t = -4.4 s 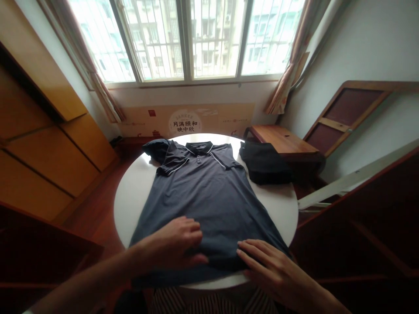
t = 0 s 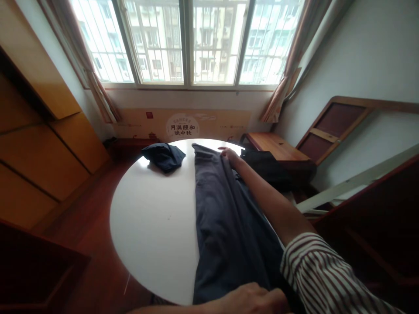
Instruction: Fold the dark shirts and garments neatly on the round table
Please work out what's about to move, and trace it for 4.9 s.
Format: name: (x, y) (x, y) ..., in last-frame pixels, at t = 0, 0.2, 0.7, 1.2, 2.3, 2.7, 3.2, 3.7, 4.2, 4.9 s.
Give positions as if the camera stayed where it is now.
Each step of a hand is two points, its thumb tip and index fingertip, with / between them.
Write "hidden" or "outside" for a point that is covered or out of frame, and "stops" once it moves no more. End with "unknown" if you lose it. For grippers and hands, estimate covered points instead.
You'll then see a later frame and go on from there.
dark grey polo shirt: (229, 218) (232, 218) (239, 216) (235, 215) (226, 197) (223, 200) (224, 202) (223, 196) (226, 207) (227, 209)
right hand: (217, 154)/(216, 148) (220, 162)/(221, 159) (228, 153)/(228, 147) (233, 163)/(234, 153) (216, 270)/(200, 246) (246, 233)/(241, 217) (257, 227)/(251, 216) (215, 250)/(199, 221) (206, 168)/(203, 162) (215, 151)/(217, 150)

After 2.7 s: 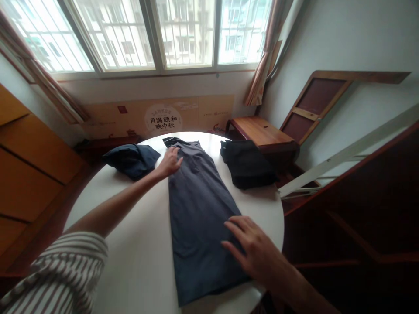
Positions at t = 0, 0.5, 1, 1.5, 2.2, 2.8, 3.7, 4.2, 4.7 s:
dark grey polo shirt: (202, 205) (202, 208) (202, 200) (209, 208) (212, 209) (209, 206) (202, 200) (206, 199) (209, 204)
left hand: (182, 159)/(180, 150) (177, 207)/(182, 194) (180, 165)/(179, 158) (177, 164)/(179, 157) (178, 164)/(180, 157) (178, 164)/(179, 157) (180, 164)/(182, 162) stops
right hand: (225, 247)/(220, 225) (237, 235)/(232, 222) (188, 276)/(170, 240) (183, 168)/(179, 161) (195, 146)/(197, 144) (189, 147)/(193, 147) (169, 139)/(171, 137) (173, 134)/(180, 136) (189, 142)/(192, 141)

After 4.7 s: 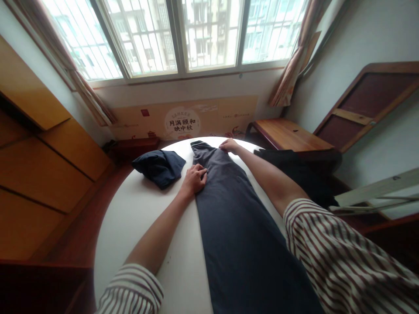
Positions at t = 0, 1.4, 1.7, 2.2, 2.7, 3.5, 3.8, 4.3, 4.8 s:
dark grey polo shirt: (239, 222) (235, 227) (235, 228) (243, 231) outside (223, 235) (222, 237) (224, 242) (219, 227)
left hand: (206, 174)/(209, 171) (195, 180)/(189, 173) (214, 196)/(202, 181) (209, 203)/(204, 184) (150, 194)/(127, 157) (201, 277)/(211, 258) (183, 263)/(203, 258) (198, 260)/(199, 262) (199, 192)/(196, 180)
right hand: (216, 149)/(219, 148) (258, 210)/(261, 209) (243, 193)/(246, 195) (259, 192)/(257, 193) unknown

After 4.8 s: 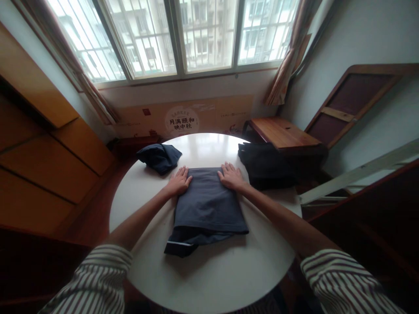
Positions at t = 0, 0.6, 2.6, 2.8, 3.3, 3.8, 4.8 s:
dark grey polo shirt: (208, 205) (207, 207) (205, 213) (204, 211) (203, 135) (209, 204) (212, 205)
left hand: (192, 178)/(190, 169) (203, 180)/(207, 172) unknown
right hand: (214, 173)/(217, 165) (226, 269)/(212, 232) (215, 178)/(215, 170) (217, 175)/(220, 171) (236, 138)/(231, 137) (239, 224)/(233, 224) (216, 173)/(216, 165)

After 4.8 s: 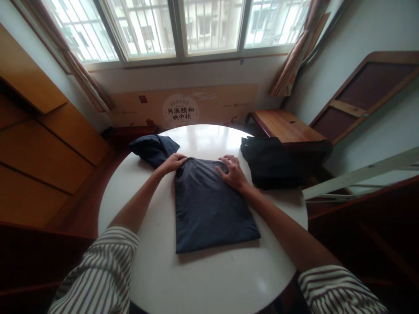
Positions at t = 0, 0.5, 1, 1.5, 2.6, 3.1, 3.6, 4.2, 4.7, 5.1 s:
left hand: (191, 160)/(190, 162) (185, 154)/(184, 155) (186, 158)/(185, 166) (192, 158)/(193, 159) (230, 196)/(236, 193) (238, 203)/(242, 205) (240, 213)/(243, 213) (247, 215)/(248, 213) (253, 227)/(256, 224) (212, 244)/(220, 241)
right hand: (216, 168)/(217, 160) (211, 177)/(210, 167) (211, 177)/(210, 167) (218, 167)/(219, 160) (222, 171)/(224, 164) (226, 165)/(222, 157) (228, 165)/(222, 164) (231, 164)/(222, 163) (229, 166)/(224, 166) (215, 163)/(212, 165)

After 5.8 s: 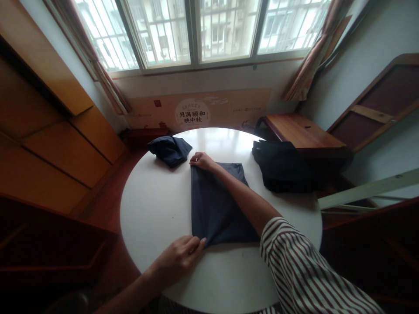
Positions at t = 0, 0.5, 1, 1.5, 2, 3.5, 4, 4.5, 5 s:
dark grey polo shirt: (221, 203) (224, 205) (223, 201) (225, 204) (224, 201) (226, 206) (230, 215) (222, 200) (223, 193)
left hand: (197, 250)/(208, 242) (195, 210)/(199, 209) (197, 189)/(202, 183) (215, 197)/(220, 190) (250, 249)/(250, 238) (209, 192)/(199, 177) (195, 207)/(191, 194) (201, 182)/(194, 176) (204, 181)/(198, 169)
right hand: (190, 164)/(189, 164) (193, 168)/(192, 165) (220, 227)/(217, 201) (231, 195)/(224, 184) (237, 174)/(239, 169) (238, 194)/(240, 190) (265, 204)/(260, 196) (243, 184)/(248, 174) (239, 171)/(239, 161)

